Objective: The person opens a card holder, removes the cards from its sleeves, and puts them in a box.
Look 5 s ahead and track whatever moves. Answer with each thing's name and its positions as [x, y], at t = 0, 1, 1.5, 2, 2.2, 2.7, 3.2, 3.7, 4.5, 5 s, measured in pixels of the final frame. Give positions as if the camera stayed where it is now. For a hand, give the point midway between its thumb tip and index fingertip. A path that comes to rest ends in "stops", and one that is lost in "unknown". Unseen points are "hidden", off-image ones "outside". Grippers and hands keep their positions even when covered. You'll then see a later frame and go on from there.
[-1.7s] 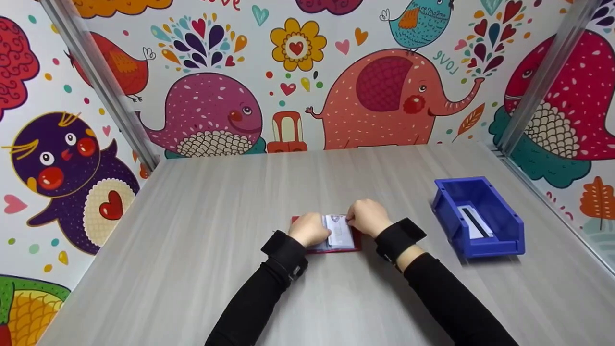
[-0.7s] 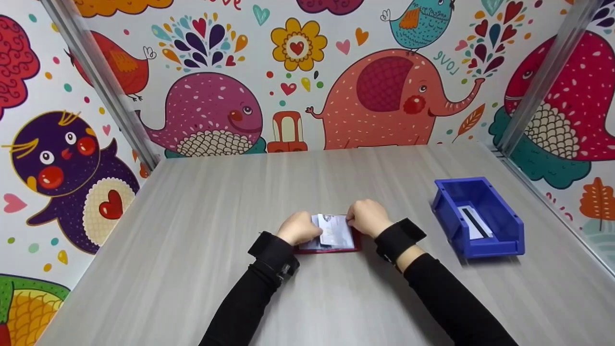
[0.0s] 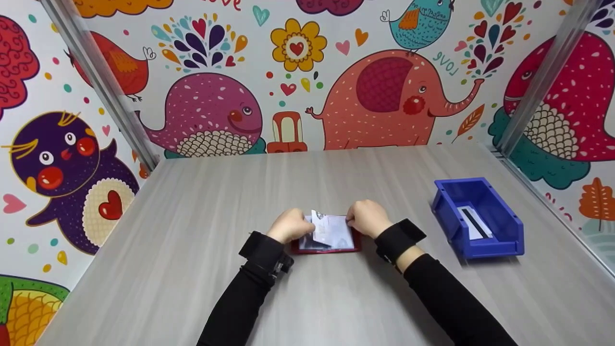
white VIP card: [323, 228] [322, 213] [328, 212] [331, 214] [332, 215] [333, 214] [342, 210] [366, 200] [419, 193] [453, 193]
right hand: [347, 226] [349, 223] [350, 216] [342, 223] [342, 225] [344, 224] [354, 219] [378, 206] [432, 198] [468, 200]

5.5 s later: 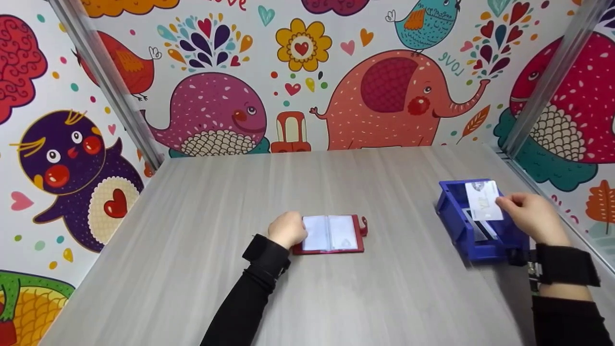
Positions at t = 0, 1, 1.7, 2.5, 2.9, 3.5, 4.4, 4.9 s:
white VIP card: [483, 201] [481, 228] stops
right hand: [498, 207] [497, 208] [455, 202] [398, 206] [378, 210] [362, 219] [353, 225] [354, 227]

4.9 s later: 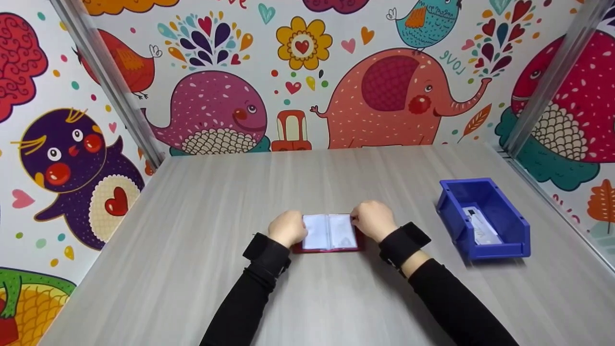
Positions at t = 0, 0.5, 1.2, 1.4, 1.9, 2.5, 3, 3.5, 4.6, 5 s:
right hand: [354, 225] [352, 228] [350, 231] [350, 231] [342, 233] [337, 234] [330, 234] stops

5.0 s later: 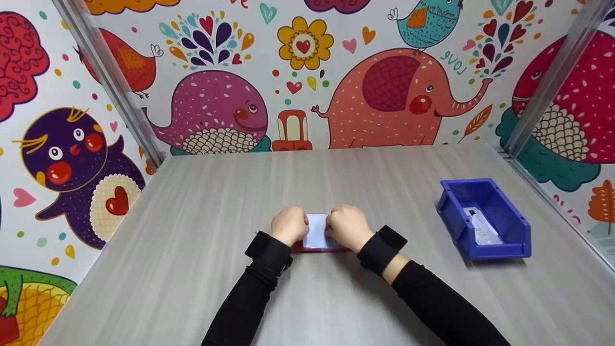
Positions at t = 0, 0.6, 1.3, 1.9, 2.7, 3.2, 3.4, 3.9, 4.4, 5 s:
left hand: [304, 233] [304, 234] [303, 234] [301, 235] [302, 235] [301, 235] [302, 235] [301, 235] [305, 231] [321, 230]
right hand: [329, 235] [329, 235] [337, 225] [351, 219] [353, 221] stops

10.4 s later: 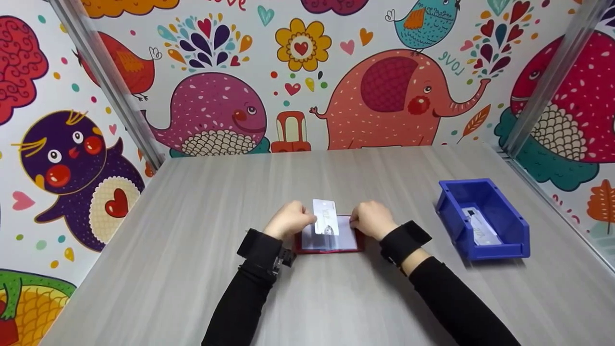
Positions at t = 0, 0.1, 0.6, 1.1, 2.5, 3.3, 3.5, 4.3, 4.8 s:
white VIP card: [326, 217] [327, 215] [330, 212] [332, 211] [342, 210] [385, 196] [397, 194] [454, 191] [480, 194]
left hand: [307, 225] [307, 224] [311, 222] [316, 223] [325, 222] [301, 233] stops
right hand: [351, 227] [351, 227] [353, 218] [347, 215] [354, 217] [396, 203] [409, 200] [466, 195] [495, 196]

